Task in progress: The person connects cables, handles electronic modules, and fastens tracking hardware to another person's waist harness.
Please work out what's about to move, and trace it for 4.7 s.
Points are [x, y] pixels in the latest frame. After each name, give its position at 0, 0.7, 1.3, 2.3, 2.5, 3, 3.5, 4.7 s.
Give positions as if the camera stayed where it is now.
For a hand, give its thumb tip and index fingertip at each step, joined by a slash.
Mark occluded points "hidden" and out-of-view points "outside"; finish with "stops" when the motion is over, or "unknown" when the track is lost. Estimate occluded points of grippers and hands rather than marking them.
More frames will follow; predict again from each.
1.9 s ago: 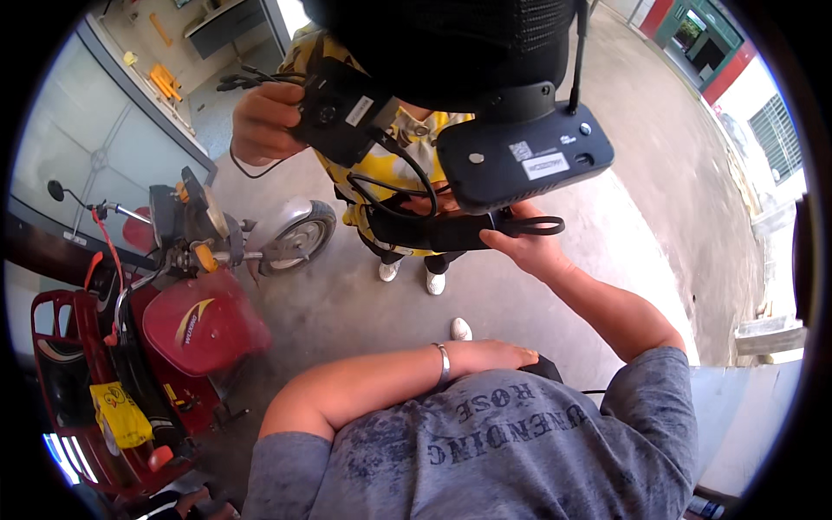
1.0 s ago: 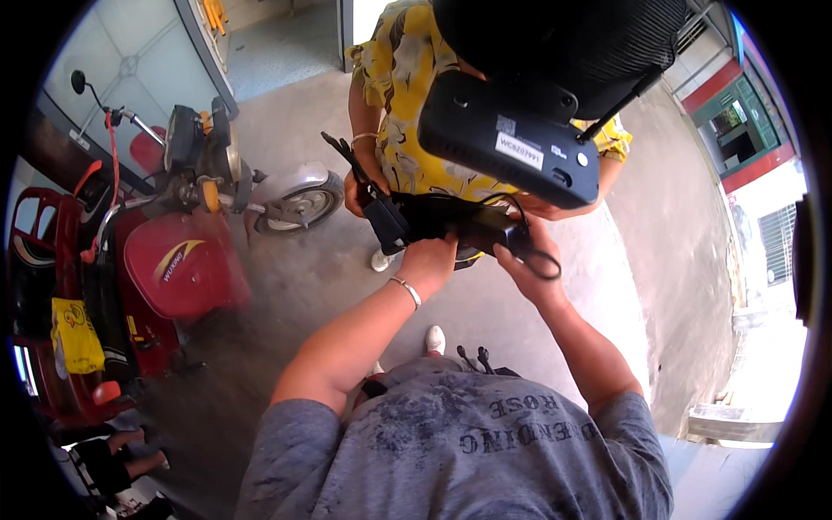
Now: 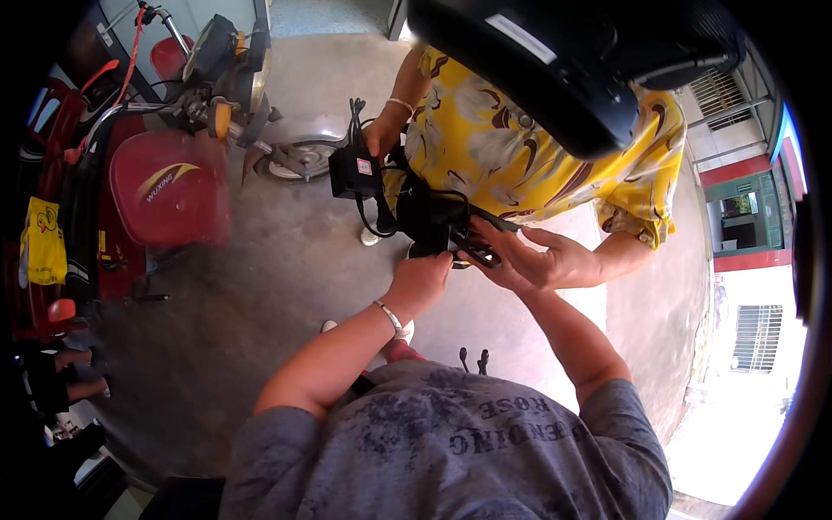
left hand: [446, 266]/[446, 262] [444, 258]/[442, 258] [449, 250]/[449, 252] [451, 253]/[457, 244] [445, 261]/[462, 242] [467, 289]/[468, 278] [493, 251]/[495, 257] [452, 272]/[455, 257]
right hand: [462, 259]/[462, 222] [478, 248]/[477, 241] [462, 268]/[459, 242] [501, 257]/[494, 237] [483, 263]/[480, 248] [481, 254]/[481, 248] [476, 250]/[477, 240] [491, 254]/[487, 242]

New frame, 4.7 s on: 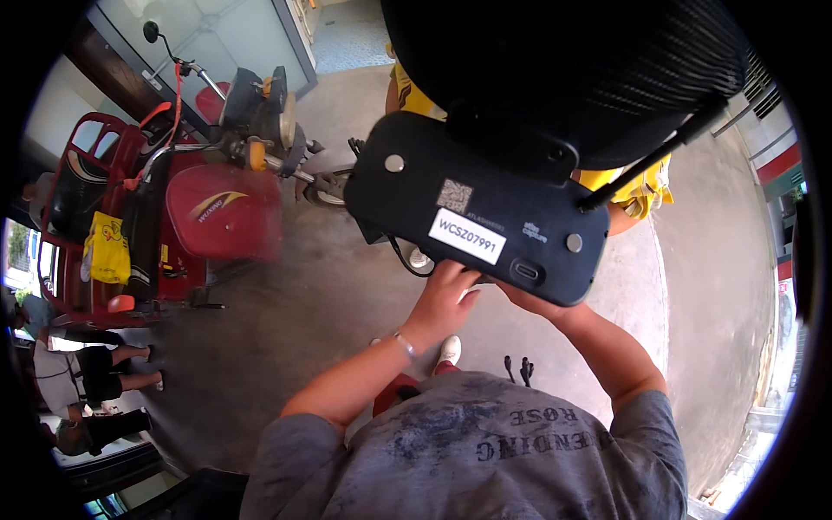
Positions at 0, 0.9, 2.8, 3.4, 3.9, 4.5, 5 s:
black electronic module with cables: hidden [413, 269] [484, 236] [479, 234] [474, 239] [455, 248] [476, 257]
left hand: [466, 290]/[471, 275] [410, 285]/[423, 267] [493, 250]/[470, 239] [478, 257]/[469, 218] [478, 255]/[471, 223] [442, 260]/[455, 226] [463, 270]/[475, 240]
right hand: [495, 269]/[492, 257] [493, 308]/[504, 286] [501, 265]/[512, 248] [499, 269]/[498, 257] [491, 278]/[489, 268] [475, 288]/[475, 277] [461, 312]/[463, 306]

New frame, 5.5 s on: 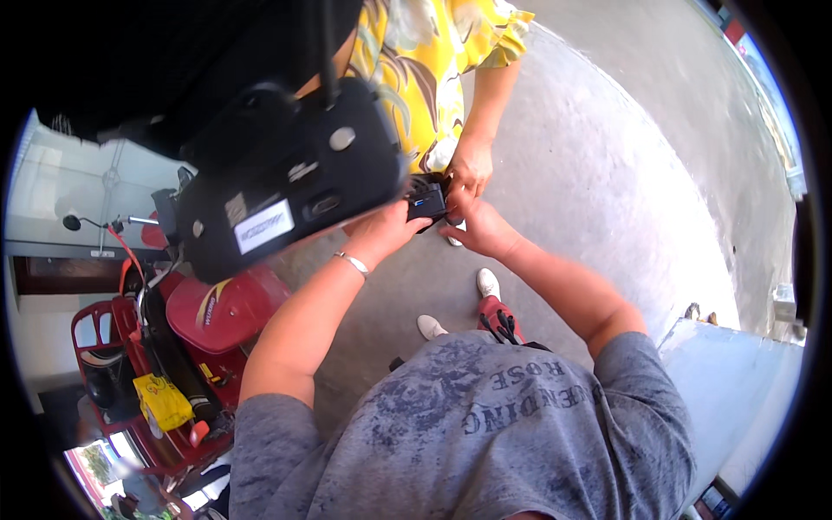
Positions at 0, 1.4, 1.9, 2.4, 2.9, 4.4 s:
black electronic module with cables: [424, 200] hidden hidden [417, 200] [424, 181] [423, 189]
left hand: [422, 222]/[409, 192] [398, 248]/[397, 231] [416, 238]/[412, 233] [420, 244]/[420, 244] [404, 230]/[402, 231] [398, 206]/[384, 202]
right hand: [449, 230]/[452, 205] [416, 205]/[427, 175] [430, 211]/[435, 189] [426, 214]/[423, 188] [435, 197]/[435, 176] [444, 205]/[452, 199]

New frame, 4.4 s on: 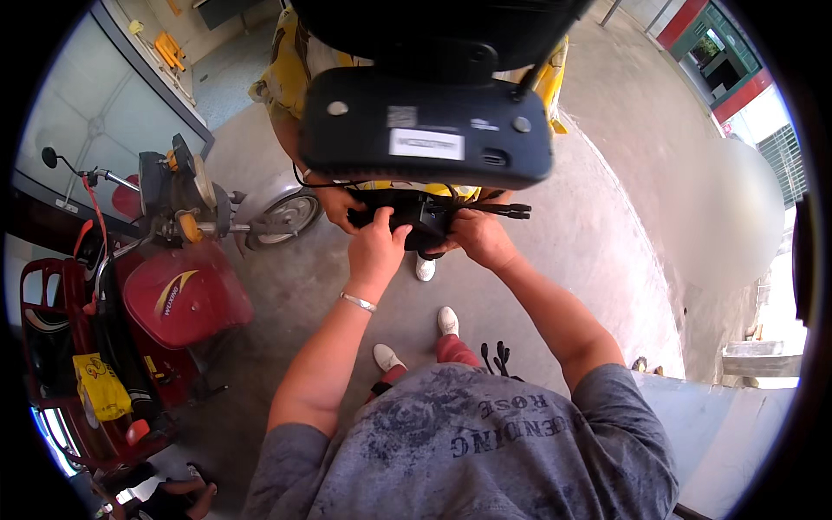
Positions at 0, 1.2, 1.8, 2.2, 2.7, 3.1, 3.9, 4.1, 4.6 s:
black electronic module with cables: [430, 218] [470, 188] [450, 194] [439, 206] [461, 215] [456, 219] [454, 232] [453, 235] [451, 244]
left hand: [408, 229]/[394, 223] [468, 220]/[465, 224] [428, 243]/[419, 244] [402, 243]/[401, 241] [418, 255]/[425, 244] [413, 256]/[411, 258] [416, 259]/[409, 249] [406, 230]/[399, 218] [403, 248]/[386, 238]
right hand: [449, 237]/[457, 232] [477, 200]/[480, 187] [452, 212]/[455, 190] [441, 224]/[447, 193] [461, 232]/[465, 203] [462, 236]/[457, 209] [476, 227]/[464, 200] stops

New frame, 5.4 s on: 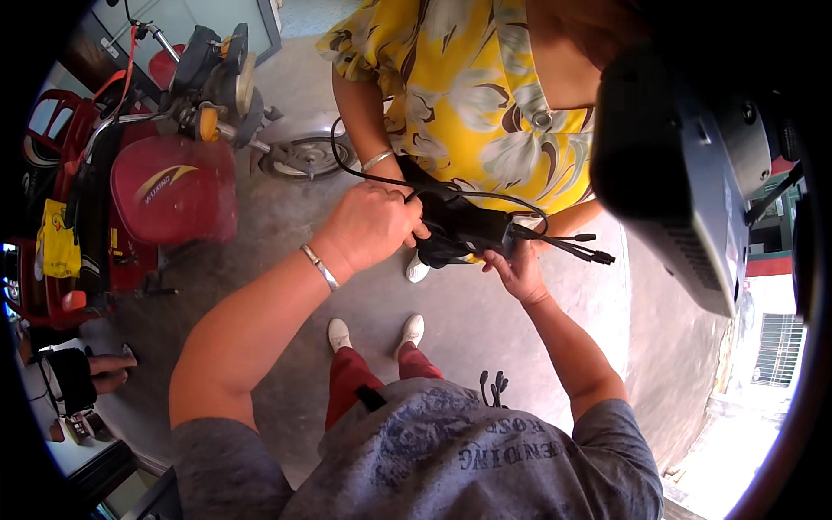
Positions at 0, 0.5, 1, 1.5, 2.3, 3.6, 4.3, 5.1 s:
black electronic module with cables: [484, 231] [478, 228] [472, 234] [467, 233] [459, 231] [463, 228] [453, 230] [464, 237]
left hand: [411, 221]/[403, 215] [424, 246]/[417, 238] [407, 226]/[406, 217] [436, 285]/[450, 262] [419, 252]/[418, 243] [397, 252]/[401, 237] [398, 242]/[392, 243] [414, 262]/[418, 257]
right hand: [485, 256]/[498, 225] [483, 246]/[495, 222] [474, 255]/[490, 225] [480, 259]/[491, 229] [465, 261]/[474, 224] [462, 255]/[484, 231] [455, 260]/[479, 235] [474, 264]/[490, 251]

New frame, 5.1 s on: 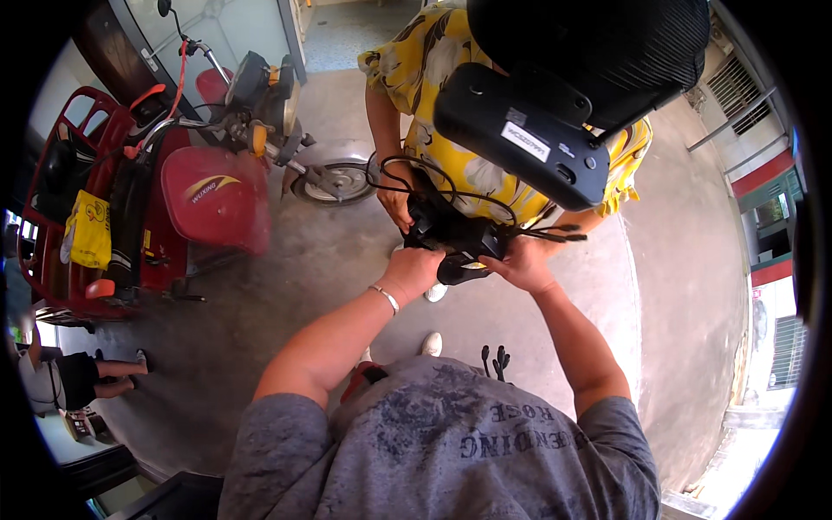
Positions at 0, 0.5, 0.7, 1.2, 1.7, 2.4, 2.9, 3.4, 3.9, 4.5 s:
black electronic module with cables: [478, 239] [486, 245] [478, 244] [478, 248] [462, 247] [466, 236] [463, 228] [459, 220] [476, 222] [459, 219]
left hand: [436, 261]/[439, 258] [445, 267]/[444, 265] [450, 273]/[449, 273] [449, 276]/[451, 275] [450, 280]/[453, 281] [452, 289]/[452, 288] [438, 255]/[440, 252] [424, 205]/[440, 210] [432, 207]/[442, 212] [433, 209]/[435, 218]
right hand: [487, 260]/[500, 250] [494, 270]/[506, 255] [479, 265]/[497, 250] [476, 263]/[490, 251] [454, 287]/[456, 268] [449, 254]/[453, 231] [438, 235]/[448, 221] [457, 231]/[468, 224] [463, 240]/[480, 223] [455, 231]/[470, 210]

